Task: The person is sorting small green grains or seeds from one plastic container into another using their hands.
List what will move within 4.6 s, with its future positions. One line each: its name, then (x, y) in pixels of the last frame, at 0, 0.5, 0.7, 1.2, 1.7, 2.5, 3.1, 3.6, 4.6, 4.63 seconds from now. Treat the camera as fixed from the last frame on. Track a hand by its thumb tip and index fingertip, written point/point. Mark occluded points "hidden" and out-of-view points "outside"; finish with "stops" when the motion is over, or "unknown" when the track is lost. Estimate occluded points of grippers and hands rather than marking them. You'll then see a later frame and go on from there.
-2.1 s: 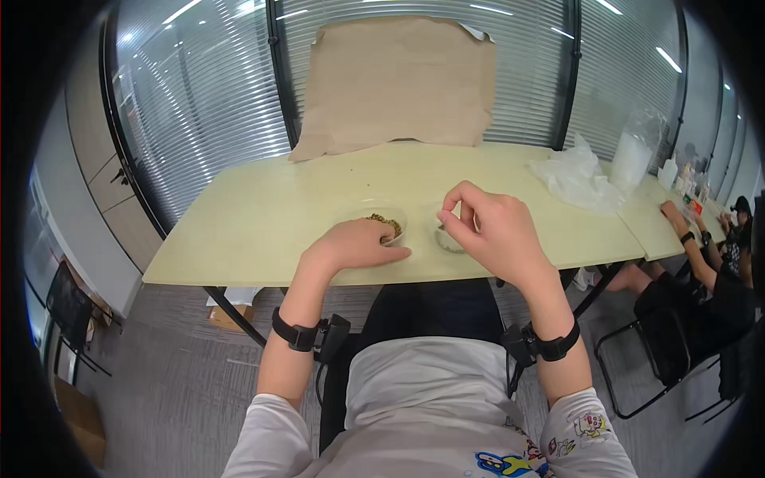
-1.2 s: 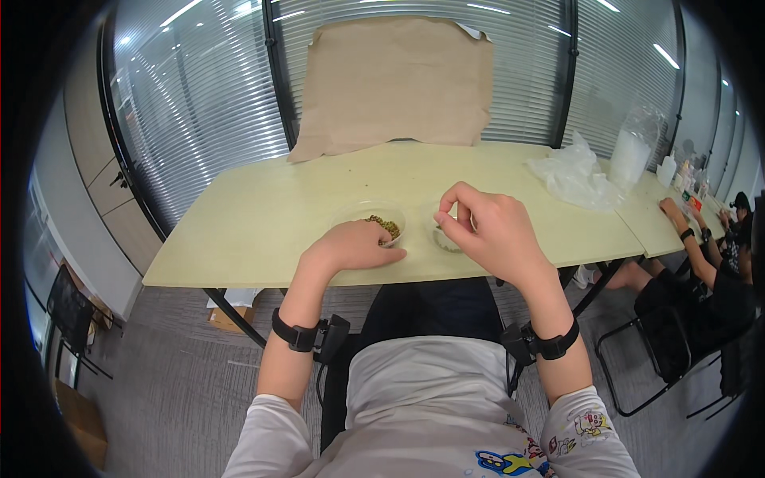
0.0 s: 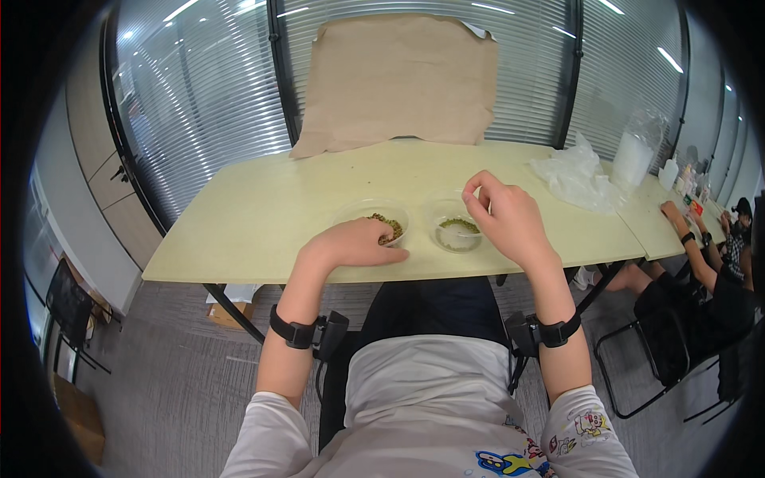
small handful of mixed beans: hidden hidden (375, 225) (378, 207) (387, 198) (396, 201) (399, 203) (392, 197) (376, 216) (376, 216)
left hand: (405, 255)/(376, 256) (395, 193)/(388, 232) (382, 177)/(388, 224) (367, 161)/(389, 202) (388, 183)/(393, 190) (395, 181)/(407, 194) (394, 180)/(408, 195) (388, 177)/(399, 191) (376, 222)/(375, 216) (375, 223)/(374, 216)
right hand: (471, 198)/(474, 195) (468, 203)/(472, 201) (467, 203)/(470, 202) (464, 203)/(468, 205) (466, 192)/(471, 193) (424, 218)/(429, 215) (430, 217)/(432, 215) (437, 216)/(442, 216) (480, 209)/(487, 212) (480, 209)/(487, 211)

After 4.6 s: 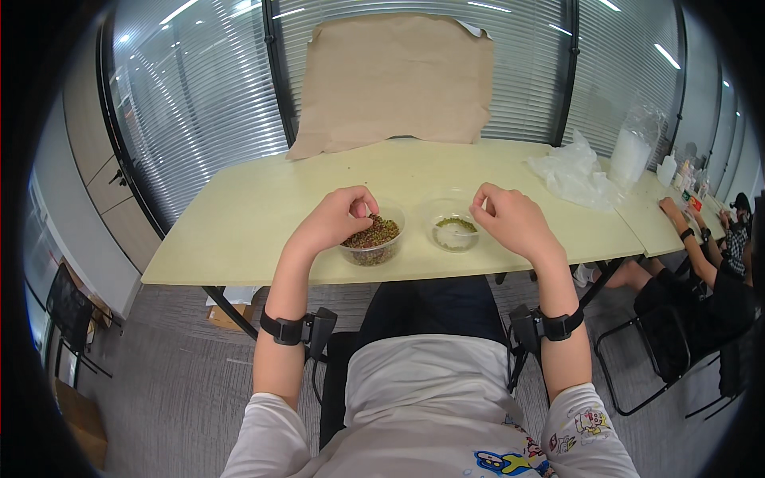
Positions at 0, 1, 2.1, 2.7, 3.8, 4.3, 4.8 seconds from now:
right hand: (476, 208)/(483, 210) (483, 215)/(483, 209) (475, 214)/(482, 211) (495, 326)/(470, 303) (584, 456)/(547, 471) outside outside

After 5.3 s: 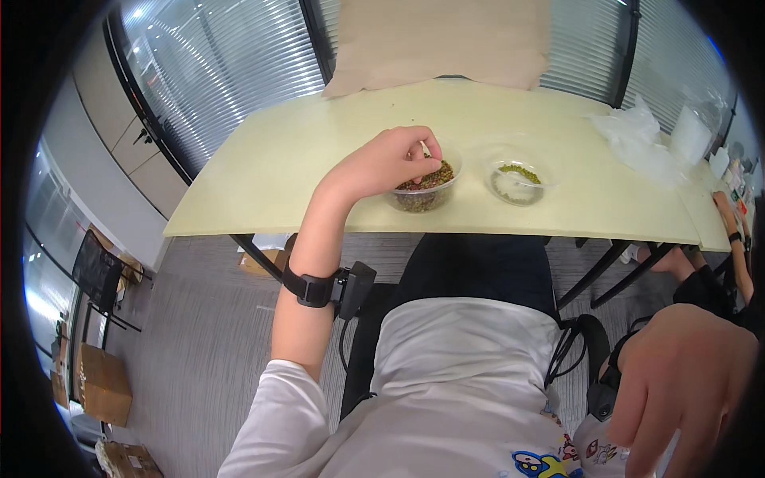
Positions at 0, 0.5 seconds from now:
right hand: (680, 457)/(678, 451) (665, 452)/(659, 453)

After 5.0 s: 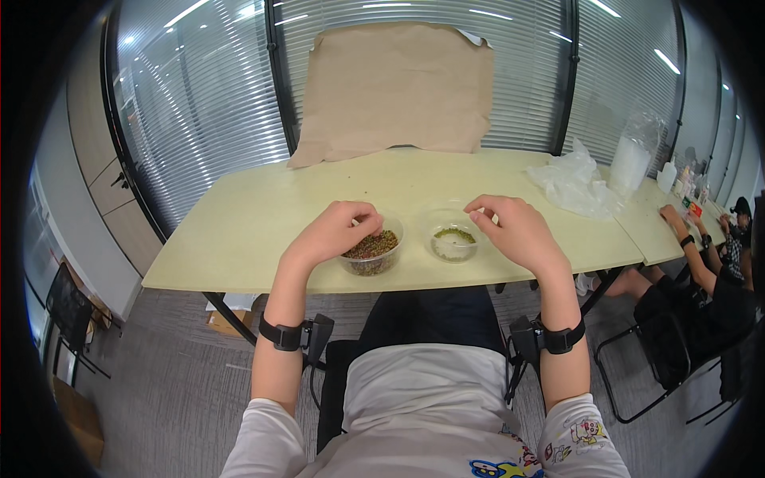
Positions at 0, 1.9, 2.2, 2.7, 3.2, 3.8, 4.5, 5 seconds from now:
left hand: (382, 220)/(375, 230) (390, 226)/(373, 257) (388, 222)/(373, 251) (373, 191)/(378, 231) (366, 184)/(377, 215) (382, 216)/(380, 200) (428, 238)/(423, 225) (426, 228)/(416, 215)

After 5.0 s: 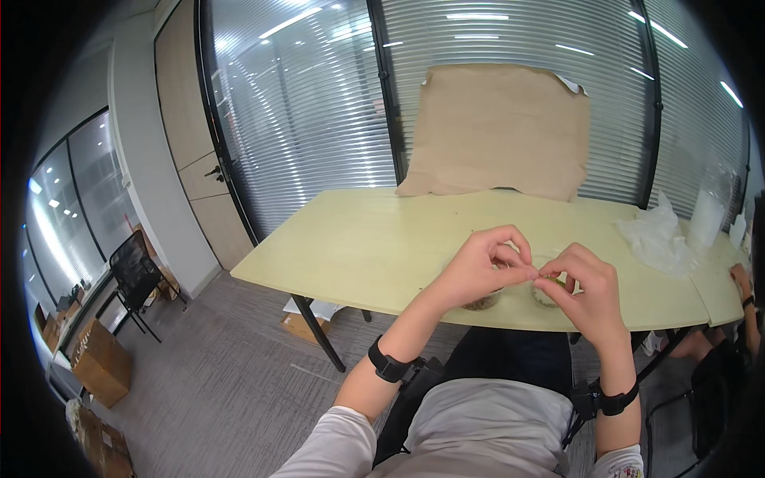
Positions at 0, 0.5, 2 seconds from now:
left hand: (532, 274)/(524, 261) (517, 266)/(515, 265) (507, 277)/(491, 287)
right hand: (538, 281)/(549, 276) (556, 264)/(562, 266) outside

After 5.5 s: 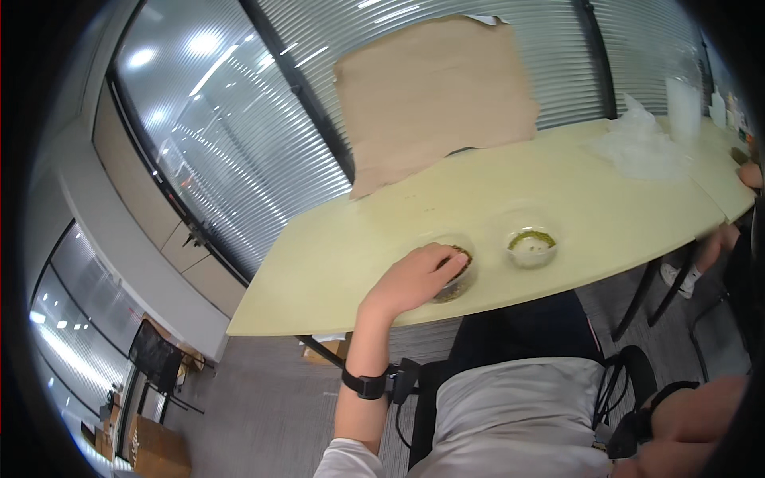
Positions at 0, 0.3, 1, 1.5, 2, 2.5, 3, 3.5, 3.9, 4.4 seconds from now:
left hand: (463, 257)/(457, 264) (443, 262)/(441, 268) (440, 268)/(437, 276) (437, 272)/(445, 268) (417, 262)/(435, 250) (425, 238)/(437, 229) (398, 224)/(421, 216) (396, 228)/(419, 218) (407, 235)/(432, 230) (409, 237)/(435, 234)

